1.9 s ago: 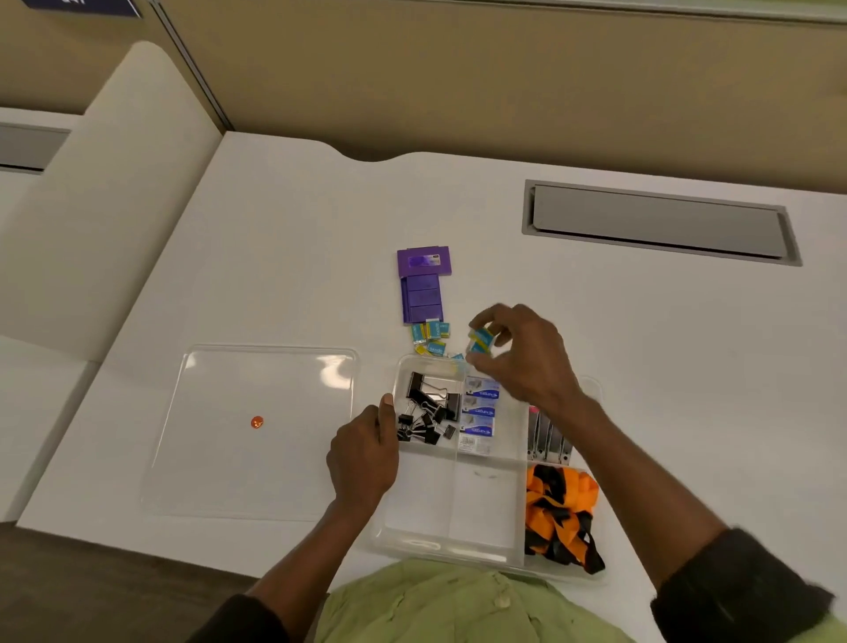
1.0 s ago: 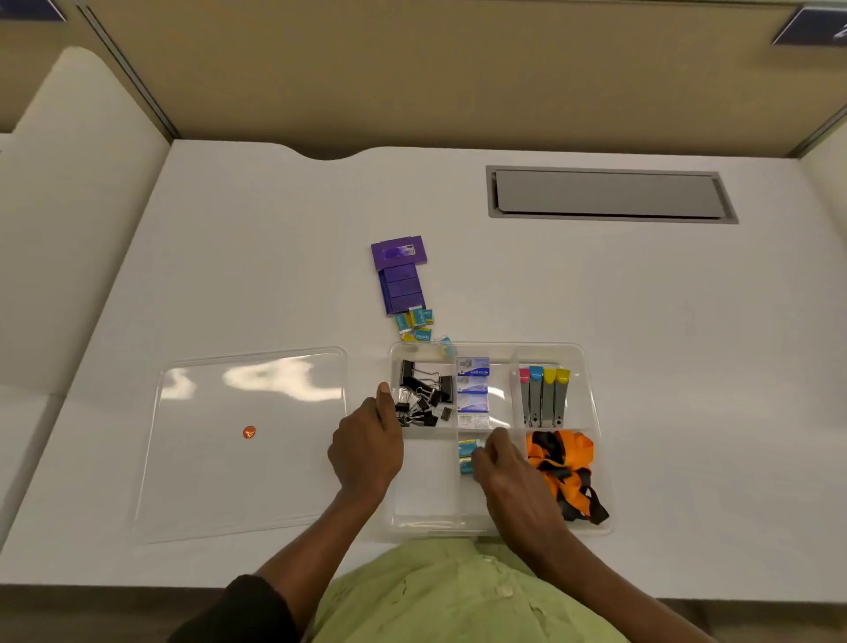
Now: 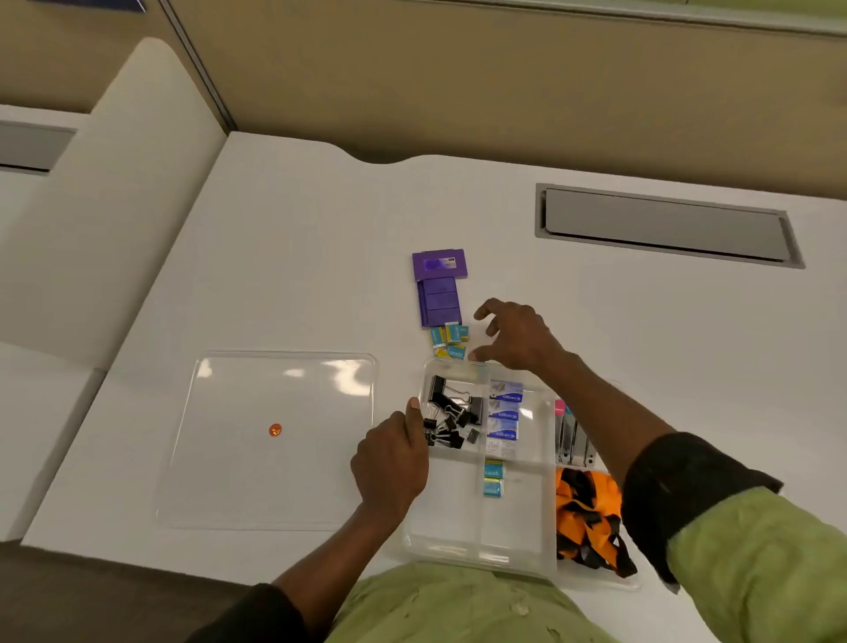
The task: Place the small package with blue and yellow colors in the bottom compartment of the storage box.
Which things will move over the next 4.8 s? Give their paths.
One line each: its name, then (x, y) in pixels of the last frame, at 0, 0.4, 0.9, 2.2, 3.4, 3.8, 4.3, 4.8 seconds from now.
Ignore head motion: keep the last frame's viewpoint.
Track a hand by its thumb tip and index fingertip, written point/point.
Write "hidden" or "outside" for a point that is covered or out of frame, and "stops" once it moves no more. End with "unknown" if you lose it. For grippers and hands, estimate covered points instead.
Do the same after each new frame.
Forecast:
pair of small blue and yellow packages: (457, 333) (463, 339) (495, 326) (515, 517) (490, 512) stops
pair of small blue and yellow packages: (455, 353) (455, 353) (455, 353) (455, 353) (455, 353) (461, 350) (477, 346) (520, 456)
left hand: (411, 404)/(409, 450) (413, 403)/(411, 450) (411, 401)/(407, 448) (413, 397)/(411, 432) (414, 399)/(408, 444) stops
right hand: (468, 358)/(479, 322) (460, 358)/(454, 328) (496, 332)/(508, 318) (502, 533)/(503, 487) (506, 464)/(517, 464) (485, 362)/(462, 334) (486, 361)/(477, 334) (520, 483)/(532, 445)

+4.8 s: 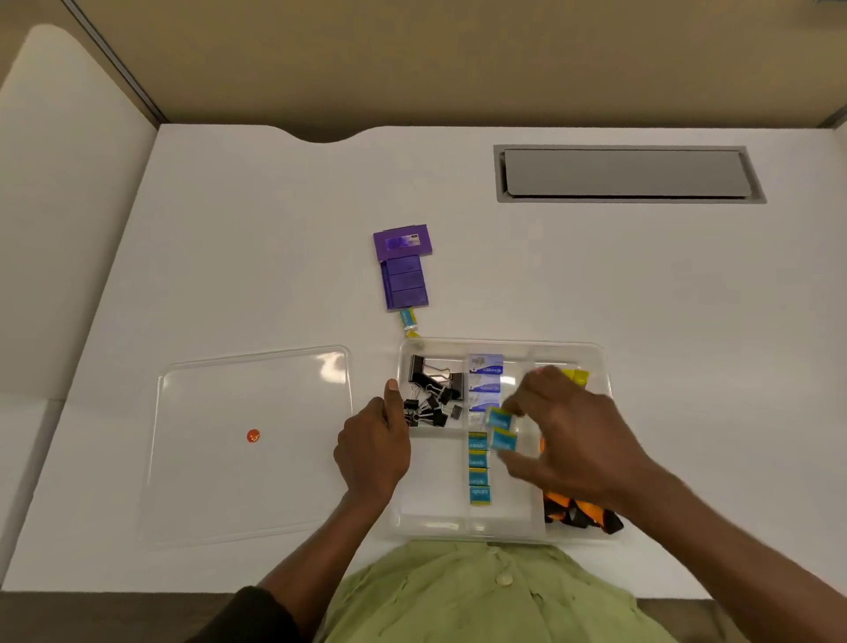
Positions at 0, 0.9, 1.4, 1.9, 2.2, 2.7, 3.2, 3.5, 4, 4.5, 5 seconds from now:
pair of small blue and yellow packages: (500, 430) (497, 453) stops
pair of small blue and yellow packages: (409, 322) (409, 322) (409, 322) (409, 322) (430, 316) (420, 314) (510, 485) (508, 491) (506, 499) (498, 496) (502, 491)
left hand: (389, 384)/(390, 432) (388, 385)/(391, 424) (389, 386)/(389, 432) (392, 388)/(391, 436) (390, 387)/(392, 436) (390, 386)/(391, 436) (391, 383)/(387, 406) (461, 396)/(421, 339) (458, 396)/(435, 352) stops
right hand: (502, 457)/(511, 418) (528, 528)/(523, 464) (451, 335)/(459, 325) (425, 330)/(431, 317) (436, 310)/(448, 308) (417, 318)/(435, 295) (498, 506)/(495, 463) (499, 501)/(477, 457) (508, 496)/(495, 459) (504, 507)/(493, 467) (508, 509)/(494, 475)

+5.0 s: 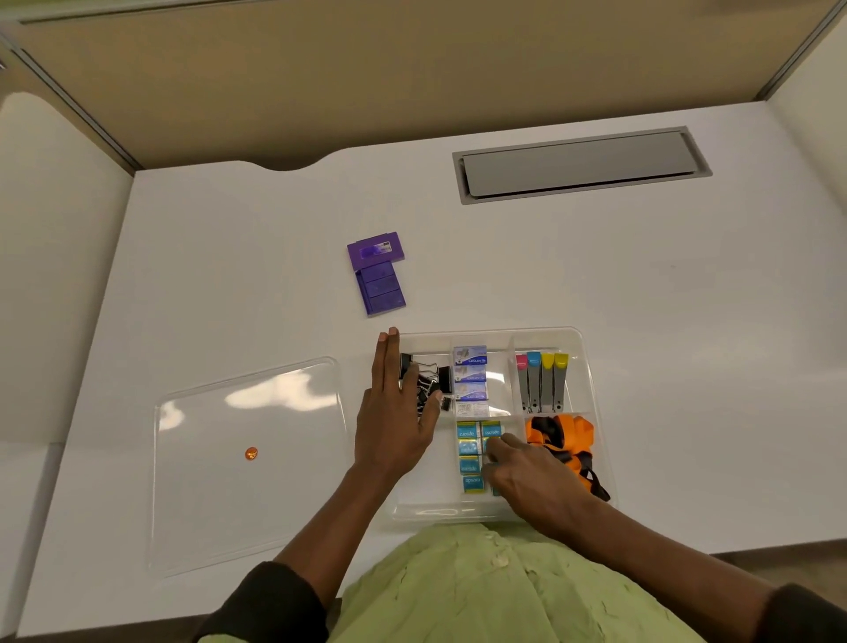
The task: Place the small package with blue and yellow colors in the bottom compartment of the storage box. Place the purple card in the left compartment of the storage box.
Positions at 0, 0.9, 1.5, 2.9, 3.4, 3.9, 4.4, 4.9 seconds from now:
light purple card pack with label: (376, 249) (376, 249) (376, 249) (397, 248) (495, 254) (418, 452) (415, 473) (415, 484)
dark purple card pack: (380, 288) (380, 288) (380, 288) (370, 280) (362, 297) (347, 369) (363, 414) (415, 421)
left hand: (438, 388)/(414, 349) (437, 387)/(412, 349) (435, 387)/(411, 348) (393, 294)/(347, 277) (371, 298)/(362, 301) (364, 362)/(352, 358) (373, 405)/(361, 396) (402, 424)/(394, 413)
right hand: (502, 490)/(485, 460) (521, 499)/(508, 462) (514, 502)/(506, 460) (415, 271)/(407, 242) (487, 276)/(506, 249) (437, 473)/(413, 447) (430, 491)/(432, 478) (428, 445)/(440, 427)

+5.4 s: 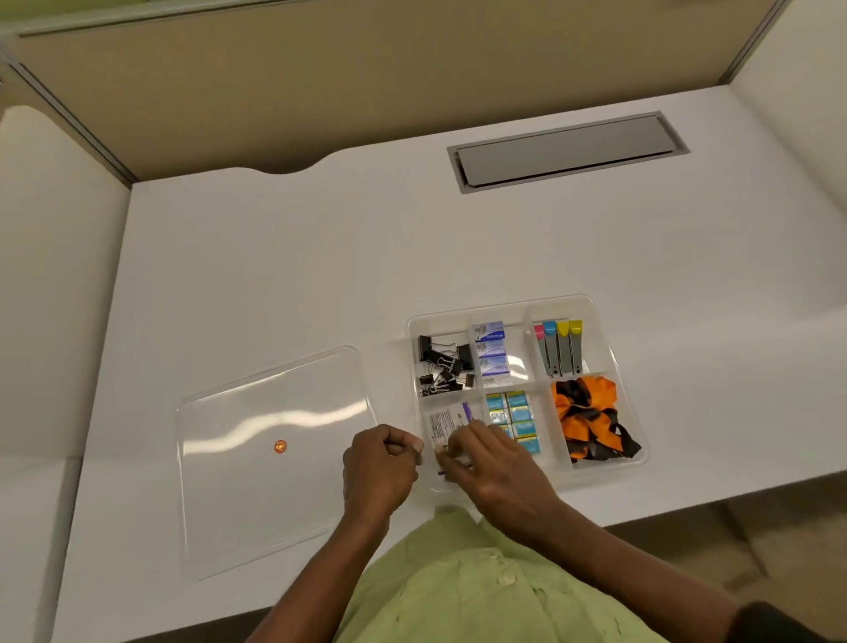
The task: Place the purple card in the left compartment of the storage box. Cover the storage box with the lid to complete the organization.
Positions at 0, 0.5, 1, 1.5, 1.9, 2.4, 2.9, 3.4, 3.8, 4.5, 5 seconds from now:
clear plastic lid with orange sticker: (279, 451) (279, 451) (279, 451) (279, 451) (277, 452) (279, 453) (366, 377) (512, 373) (518, 370) (520, 382) (523, 381)
left hand: (410, 446)/(418, 445) (421, 442)/(420, 449) (400, 442)/(389, 459) (410, 458)/(398, 467) (228, 459)/(178, 476) (251, 451)/(181, 480) (317, 379)/(260, 395) (470, 376)/(395, 371) (475, 387)/(412, 372) (476, 408)/(403, 374) (521, 400)/(444, 326)
right hand: (450, 469)/(446, 451) (476, 485)/(460, 453) (465, 476)/(447, 420) (471, 492)/(453, 452) (361, 445)/(358, 385) (315, 464)/(352, 394) (418, 408)/(453, 333) (565, 417)/(593, 351) (574, 405)/(602, 343) (583, 420)/(606, 375) (542, 389)/(576, 316)

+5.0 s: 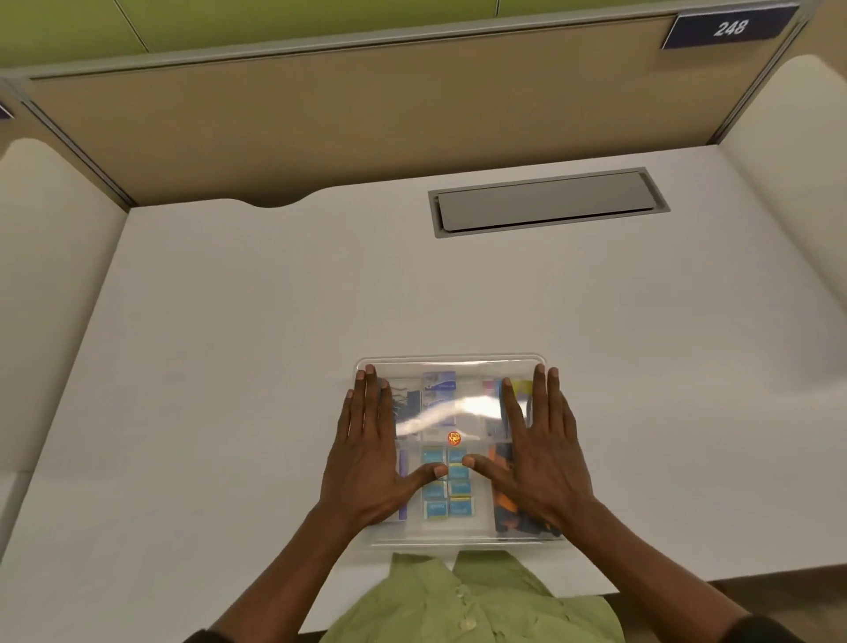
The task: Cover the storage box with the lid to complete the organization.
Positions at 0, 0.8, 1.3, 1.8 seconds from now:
left hand: (447, 462)/(382, 377) (442, 449)/(376, 382) (441, 448)/(378, 381) (439, 469)/(369, 410)
right hand: (469, 453)/(515, 378) (468, 426)/(504, 358) (465, 400)/(499, 328) (479, 490)/(509, 407)

